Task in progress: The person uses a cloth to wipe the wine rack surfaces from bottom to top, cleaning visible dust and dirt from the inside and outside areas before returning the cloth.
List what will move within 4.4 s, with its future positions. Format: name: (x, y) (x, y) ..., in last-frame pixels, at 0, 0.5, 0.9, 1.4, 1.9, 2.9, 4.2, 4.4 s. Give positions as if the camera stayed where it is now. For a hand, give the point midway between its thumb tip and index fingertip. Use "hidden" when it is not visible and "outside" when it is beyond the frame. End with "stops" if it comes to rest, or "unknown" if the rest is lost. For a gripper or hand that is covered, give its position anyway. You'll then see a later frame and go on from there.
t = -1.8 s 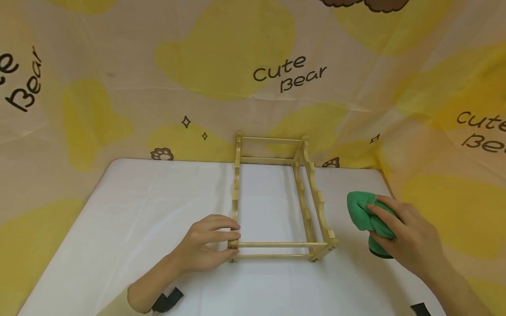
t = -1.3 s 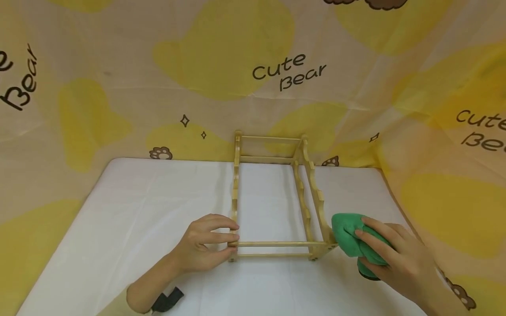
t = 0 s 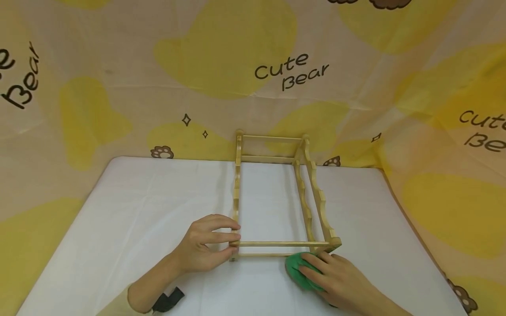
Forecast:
green cloth: (305, 270) (283, 270) (265, 269) (252, 268) (273, 268) (321, 272) (309, 261) (291, 259)
right hand: (303, 279) (281, 275) (264, 274) (251, 274) (271, 276) (323, 278) (308, 268) (291, 266)

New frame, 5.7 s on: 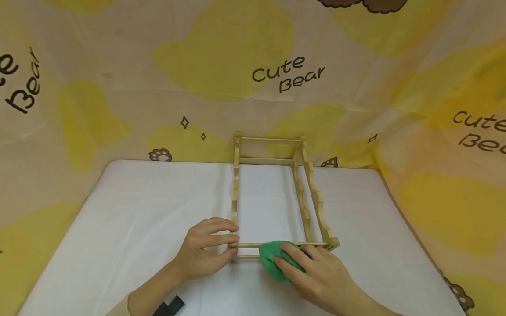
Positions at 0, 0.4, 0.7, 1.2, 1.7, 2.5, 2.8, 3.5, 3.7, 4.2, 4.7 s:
wooden wine rack: (274, 199) (274, 199) (275, 199) (275, 199) (276, 199) (275, 201) (280, 205) (279, 214) (278, 213) stops
green cloth: (280, 260) (307, 261) (318, 262) (334, 263) (344, 263) (370, 242) (374, 236) (385, 232) stops
left hand: (235, 245) (237, 244) (237, 246) (236, 246) (236, 246) (233, 248) (230, 251) (215, 226) (213, 222) (208, 217) (208, 207)
right hand: (278, 266) (306, 270) (321, 269) (335, 271) (345, 271) (363, 245) (368, 237) (379, 232) (380, 232) (381, 231) (383, 229)

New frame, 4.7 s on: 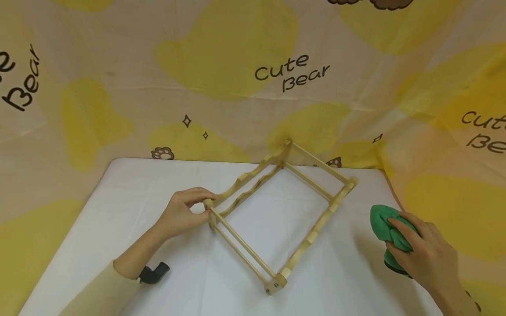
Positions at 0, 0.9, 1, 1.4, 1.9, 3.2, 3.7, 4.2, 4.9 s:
wooden wine rack: (280, 211) (276, 205) (275, 204) (277, 200) (280, 193) (280, 191) stops
green cloth: (394, 233) (393, 229) (393, 229) (394, 229) (392, 229) (390, 230) (387, 231) (388, 232) (381, 240)
left hand: (210, 207) (209, 182) (210, 179) (212, 167) (212, 158) (234, 219) (235, 229) (232, 229) (220, 215)
right hand: (388, 232) (389, 225) (389, 225) (388, 225) (387, 223) (386, 226) (383, 227) (384, 228) (377, 239)

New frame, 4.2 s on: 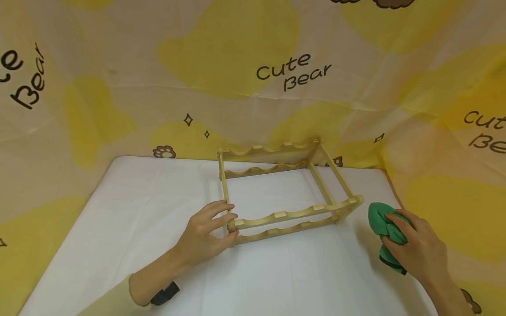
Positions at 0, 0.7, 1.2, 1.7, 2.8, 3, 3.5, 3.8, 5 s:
green cloth: (389, 231) (381, 239) (355, 253) (342, 251) (311, 248) (301, 248) (279, 245) (265, 243) (251, 241)
left hand: (233, 227) (221, 213) stops
right hand: (385, 227) (378, 239) (353, 253) (337, 251) (308, 251) (299, 251) (276, 250) (261, 249) (245, 244)

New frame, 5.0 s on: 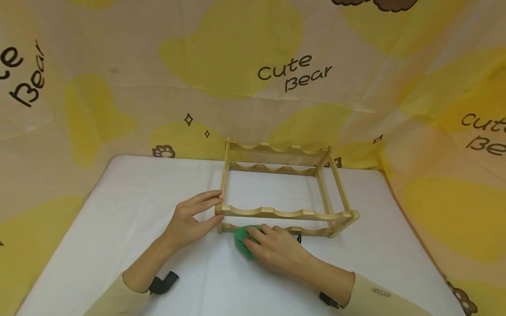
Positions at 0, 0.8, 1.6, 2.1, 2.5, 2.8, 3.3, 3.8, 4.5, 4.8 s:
green cloth: (251, 241) (295, 244) (326, 245) (343, 240) (345, 236) (331, 234) (308, 232) (281, 230) (247, 227) (248, 227)
right hand: (245, 244) (294, 251) (326, 252) (343, 244) (345, 241) (331, 238) (307, 236) (279, 233) (244, 231) (245, 233)

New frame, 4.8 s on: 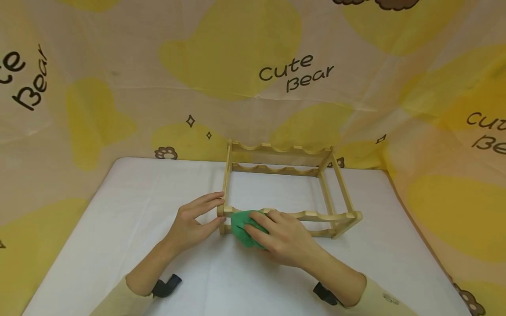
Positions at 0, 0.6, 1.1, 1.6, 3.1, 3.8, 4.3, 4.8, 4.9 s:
wooden wine rack: (284, 189) (283, 189) (284, 188) (284, 189) (285, 189) (284, 193) (284, 204) (285, 210) (285, 213)
green cloth: (250, 228) (283, 231) (308, 231) (334, 234) (395, 231) (398, 228) (401, 228) (404, 227) (406, 227)
left hand: (221, 213) (221, 212) (221, 211) (222, 211) (222, 212) (218, 212) (215, 208) (212, 198) (212, 196)
right hand: (247, 235) (281, 237) (306, 237) (334, 238) (390, 229) (396, 222) (398, 222) (401, 222) (402, 222)

